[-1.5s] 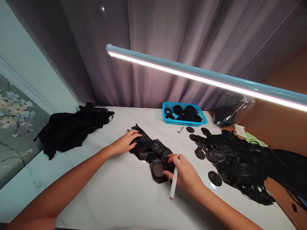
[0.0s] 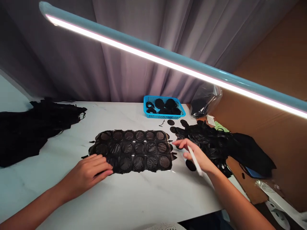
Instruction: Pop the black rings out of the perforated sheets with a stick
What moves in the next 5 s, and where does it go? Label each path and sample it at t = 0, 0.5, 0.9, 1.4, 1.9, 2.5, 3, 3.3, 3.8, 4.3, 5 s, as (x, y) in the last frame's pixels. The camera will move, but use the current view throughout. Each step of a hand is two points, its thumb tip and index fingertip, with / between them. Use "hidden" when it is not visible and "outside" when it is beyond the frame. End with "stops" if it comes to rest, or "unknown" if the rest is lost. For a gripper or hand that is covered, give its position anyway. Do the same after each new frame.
white stick: (194, 159) (184, 157) (178, 158) (173, 174) (176, 143) (173, 143) (169, 161) (182, 129) (170, 131) (187, 120) (159, 132)
left hand: (109, 171)/(113, 172) (153, 160)/(158, 145) (153, 182)/(164, 168) (153, 182)/(165, 169) (157, 168)/(162, 152) stops
right hand: (181, 152)/(179, 150) (169, 154)/(170, 155) (168, 162)/(172, 166) (165, 169)/(165, 172) (166, 145)/(167, 149) (164, 147)/(168, 151) (164, 151)/(163, 154) (174, 127)/(174, 130) (161, 135)/(164, 138) (177, 123)/(175, 125) (150, 137)/(153, 139)

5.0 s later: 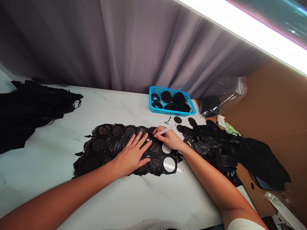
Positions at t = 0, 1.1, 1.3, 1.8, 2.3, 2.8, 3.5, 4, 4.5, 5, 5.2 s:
white stick: (165, 130) (169, 147) (167, 147) (167, 151) (175, 170) (171, 171) (176, 155) (167, 182) (173, 156) (156, 167) (155, 167)
left hand: (149, 159)/(151, 142) (146, 174)/(155, 158) (146, 176)/(155, 159) (146, 176)/(155, 159) (142, 191)/(155, 175) (143, 191)/(156, 176) (137, 191)/(151, 175) (142, 193)/(154, 174) (133, 194)/(145, 172) (128, 199)/(141, 178) (128, 198)/(142, 179)
right hand: (154, 135)/(158, 138) (156, 151)/(159, 156) (156, 150)/(161, 154) (164, 143)/(162, 146) (161, 168)/(162, 173) (157, 172)/(161, 178) (163, 154)/(162, 158) (159, 169)/(155, 171) (159, 153)/(157, 155) (142, 173)/(148, 178) (142, 173)/(147, 178)

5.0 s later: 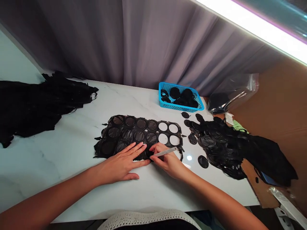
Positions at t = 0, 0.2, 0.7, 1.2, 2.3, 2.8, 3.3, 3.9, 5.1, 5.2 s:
white stick: (165, 152) (164, 152) (174, 137) (164, 134) (180, 115) (162, 121) (161, 123) (215, 118) (178, 136) (193, 121)
left hand: (139, 177)/(151, 161) (139, 176)/(151, 161) (139, 174)/(151, 162) (146, 162)/(151, 145) (147, 160)/(151, 144) (149, 145)/(150, 131) (148, 145)/(150, 132) (148, 144)/(150, 132) (170, 151)/(174, 141) (170, 151)/(174, 141)
right hand: (152, 156)/(157, 161) (152, 156)/(157, 161) (170, 134)/(166, 135) (153, 138)/(152, 141) (171, 113)/(170, 115) (153, 127)/(154, 130) (153, 128)/(154, 131) (201, 117)/(205, 122) (175, 130)/(174, 131) (190, 118)/(187, 120)

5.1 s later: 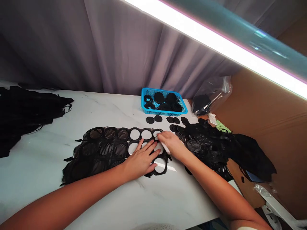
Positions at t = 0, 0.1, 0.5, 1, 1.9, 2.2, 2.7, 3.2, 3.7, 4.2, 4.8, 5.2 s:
white stick: (165, 146) (178, 128) (163, 131) (158, 136) (162, 121) (148, 134) (147, 138) (170, 115) (190, 137) (177, 146) (170, 167) (200, 135)
thin black ring: hidden hidden hidden (146, 136) (144, 128) hidden hidden hidden hidden hidden hidden hidden
thin black ring: hidden hidden hidden hidden hidden (135, 137) (135, 137) (153, 137) (171, 136) hidden hidden hidden
left hand: (157, 164)/(161, 151) (156, 164)/(161, 151) (148, 162)/(153, 151) (144, 164)/(148, 151) (144, 168)/(152, 154) (133, 161)/(135, 147) (135, 164)/(138, 150) (132, 165)/(138, 152) (153, 178)/(159, 163) (164, 194)/(170, 173) (159, 189)/(163, 169) (153, 191)/(161, 173)
right hand: (161, 139)/(160, 141) (175, 125)/(172, 127) (153, 136)/(154, 139) (148, 139)/(149, 142) (150, 125)/(151, 128) (138, 141)/(140, 142) (137, 142)/(141, 145) (161, 116)/(160, 118) (177, 135)/(181, 135) (163, 152)/(167, 154) (162, 160)/(160, 162) (183, 133)/(187, 139)

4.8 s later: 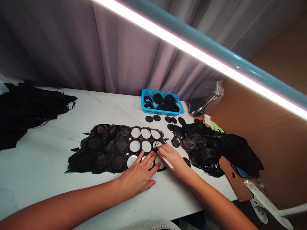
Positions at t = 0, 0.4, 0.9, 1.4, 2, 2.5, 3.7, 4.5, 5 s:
white stick: (166, 161) (194, 132) (177, 167) (179, 168) (171, 186) (195, 144) (181, 141) (158, 149) (159, 151)
thin black ring: hidden hidden (161, 161) (161, 161) (160, 160) (171, 143) hidden hidden hidden
left hand: (156, 182)/(160, 164) (150, 183)/(158, 167) (150, 182)/(158, 170) (148, 182)/(159, 171) (151, 182)/(158, 172) (148, 187)/(159, 173) (135, 189)/(144, 175) (143, 179)/(147, 164) (142, 179)/(147, 164)
right hand: (159, 155)/(158, 157) (179, 131)/(183, 136) (163, 167)/(166, 173) (165, 168)/(168, 173) (163, 171)/(160, 174) (177, 142)/(183, 147) (173, 139)/(173, 143) (148, 152)/(153, 156) (149, 152)/(153, 157)

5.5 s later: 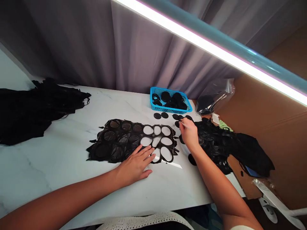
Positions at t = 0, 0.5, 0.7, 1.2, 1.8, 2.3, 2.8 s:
white stick: (186, 125) (165, 129) (159, 138) (156, 148) (172, 130) (156, 161) (159, 162)
left hand: (150, 170)/(156, 157) (145, 169)/(154, 158) (138, 164)/(143, 150) (140, 165)/(144, 152) (136, 170)/(142, 158) (133, 176)/(142, 167) (132, 176)/(141, 167)
right hand: (180, 125)/(180, 128) (152, 134)/(156, 135) (146, 145)/(152, 147) (145, 149)/(147, 153) (158, 135)/(163, 138) (145, 163)/(150, 168) (155, 153)/(153, 156)

